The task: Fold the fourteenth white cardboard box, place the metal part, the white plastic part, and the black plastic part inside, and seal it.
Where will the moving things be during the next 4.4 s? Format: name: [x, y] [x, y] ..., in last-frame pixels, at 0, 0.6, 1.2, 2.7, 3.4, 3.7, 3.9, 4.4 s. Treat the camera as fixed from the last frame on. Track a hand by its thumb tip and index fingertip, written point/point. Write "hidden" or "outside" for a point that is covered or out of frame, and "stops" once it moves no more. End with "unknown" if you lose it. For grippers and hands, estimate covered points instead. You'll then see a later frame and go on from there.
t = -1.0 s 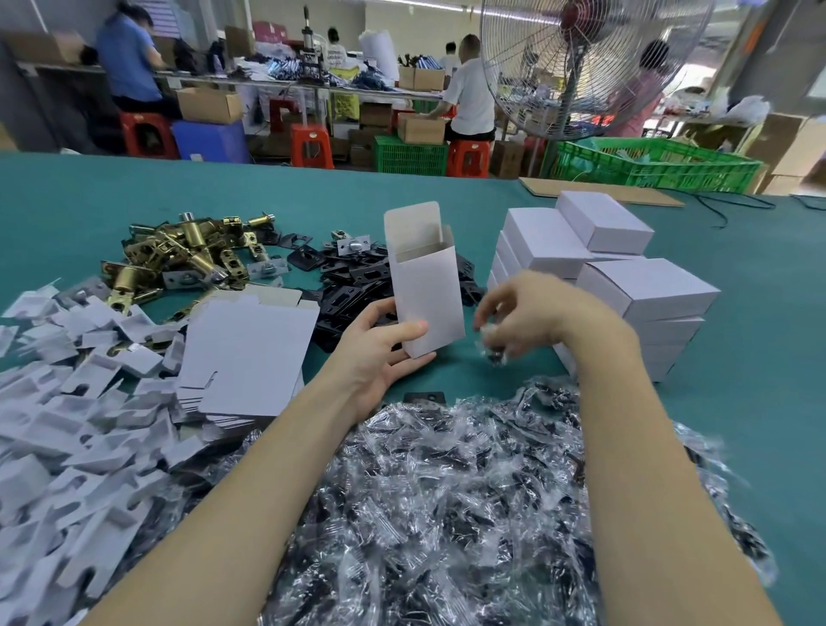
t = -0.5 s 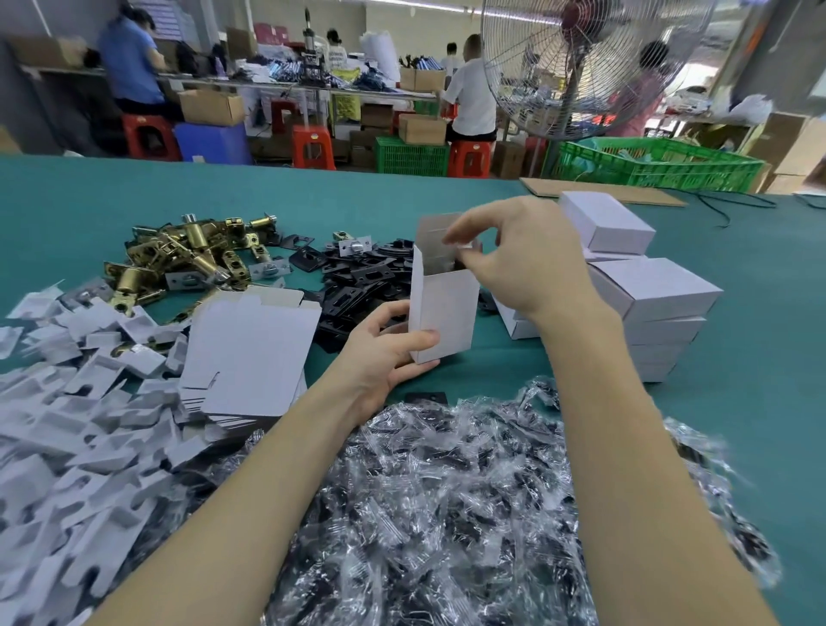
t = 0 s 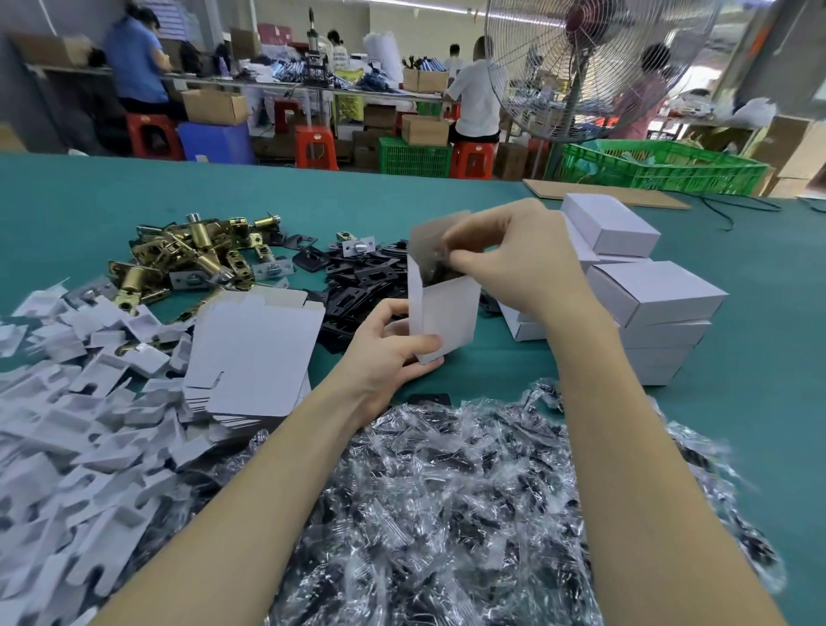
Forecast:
white cardboard box: [444, 305] [432, 297] [430, 300] [436, 335] [435, 332] stops
left hand: [443, 346]/[429, 315] [438, 340]/[422, 311] [422, 327]/[432, 296] [441, 259]/[424, 279] [421, 285]/[443, 270] [415, 282]/[429, 273] [432, 289]/[442, 279] [428, 292]/[446, 272]
right hand: [456, 250]/[437, 246] [455, 253]/[415, 255] [453, 234]/[424, 268] [452, 283]/[434, 305] [459, 282]/[431, 302] [450, 268]/[422, 279] [462, 268]/[445, 251] [455, 307]/[450, 274]

